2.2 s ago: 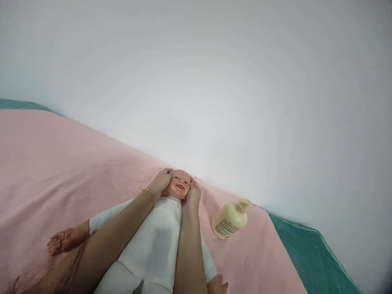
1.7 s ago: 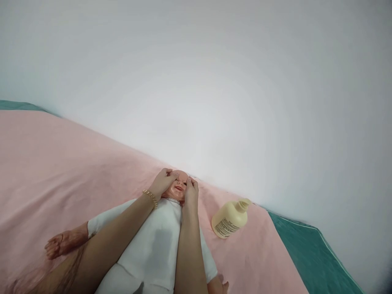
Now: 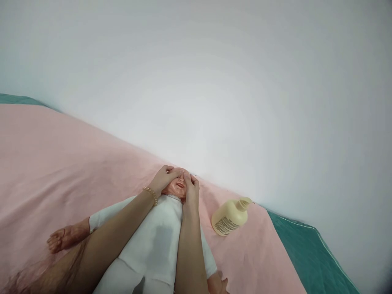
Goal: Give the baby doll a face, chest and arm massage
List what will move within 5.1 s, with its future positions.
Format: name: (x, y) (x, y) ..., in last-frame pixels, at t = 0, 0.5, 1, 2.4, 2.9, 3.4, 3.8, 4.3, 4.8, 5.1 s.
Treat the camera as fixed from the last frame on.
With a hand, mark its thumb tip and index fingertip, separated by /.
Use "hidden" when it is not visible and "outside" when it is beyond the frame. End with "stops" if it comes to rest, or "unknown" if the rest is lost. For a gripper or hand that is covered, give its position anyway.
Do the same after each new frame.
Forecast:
left hand: (182, 170)/(175, 169) (176, 168)/(176, 168) (182, 172)/(175, 169) (179, 169)/(176, 169) (173, 170)/(172, 171) (177, 190)/(173, 172) (176, 189)/(172, 171) (173, 182)/(174, 170) (177, 187)/(176, 171) (173, 179)/(174, 170)

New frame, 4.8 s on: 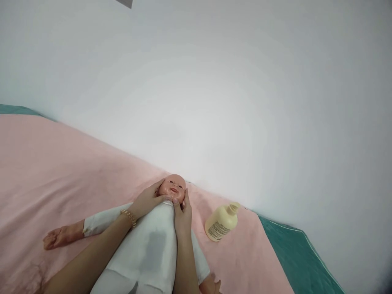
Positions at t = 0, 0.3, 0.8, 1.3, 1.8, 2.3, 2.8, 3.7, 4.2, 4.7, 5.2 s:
left hand: (172, 194)/(171, 179) (168, 187)/(169, 178) (173, 197)/(169, 180) (167, 186)/(167, 178) (172, 196)/(169, 180) (166, 184)/(168, 178) (173, 197)/(173, 180) (174, 196)/(173, 182) (168, 189)/(168, 177) (172, 193)/(171, 179) (169, 190)/(168, 178)
right hand: (175, 196)/(187, 187) (183, 195)/(187, 187) (173, 197)/(187, 187) (184, 195)/(186, 187) (173, 196)/(187, 186) (185, 194)/(186, 187) (172, 197)/(187, 186) (175, 194)/(187, 187) (185, 193)/(186, 187) (172, 196)/(187, 187) (179, 194)/(187, 187)

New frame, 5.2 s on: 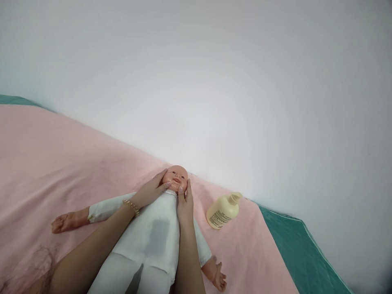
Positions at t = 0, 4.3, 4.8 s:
left hand: (171, 180)/(170, 169) outside/(197, 254) outside/(183, 257)
right hand: (182, 184)/(189, 178) (128, 264)/(140, 228) (131, 259)/(134, 221)

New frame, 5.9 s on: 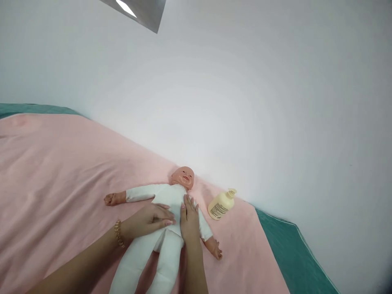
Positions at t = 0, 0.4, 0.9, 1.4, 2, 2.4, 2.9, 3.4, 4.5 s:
left hand: (173, 222)/(177, 228) (177, 206)/(184, 199) (162, 189)/(167, 185) (165, 189)/(170, 185) (178, 222)/(187, 214) (165, 190)/(168, 185) (163, 189)/(166, 184) (179, 234)/(183, 234) (163, 189)/(166, 184)
right hand: (184, 203)/(185, 194) (188, 205)/(189, 195) (163, 216)/(155, 212) (183, 201)/(186, 192) (196, 201)/(192, 193) (180, 211)/(169, 210) (175, 204)/(177, 192) (192, 202)/(190, 195) (175, 206)/(179, 193)

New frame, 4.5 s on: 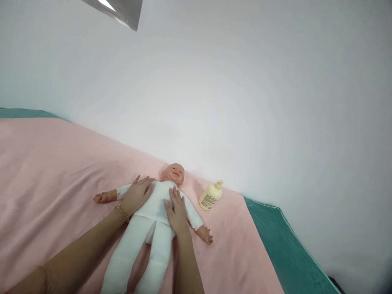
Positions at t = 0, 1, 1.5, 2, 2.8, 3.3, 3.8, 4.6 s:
right hand: (166, 200)/(169, 188) (184, 236)/(183, 225) unknown

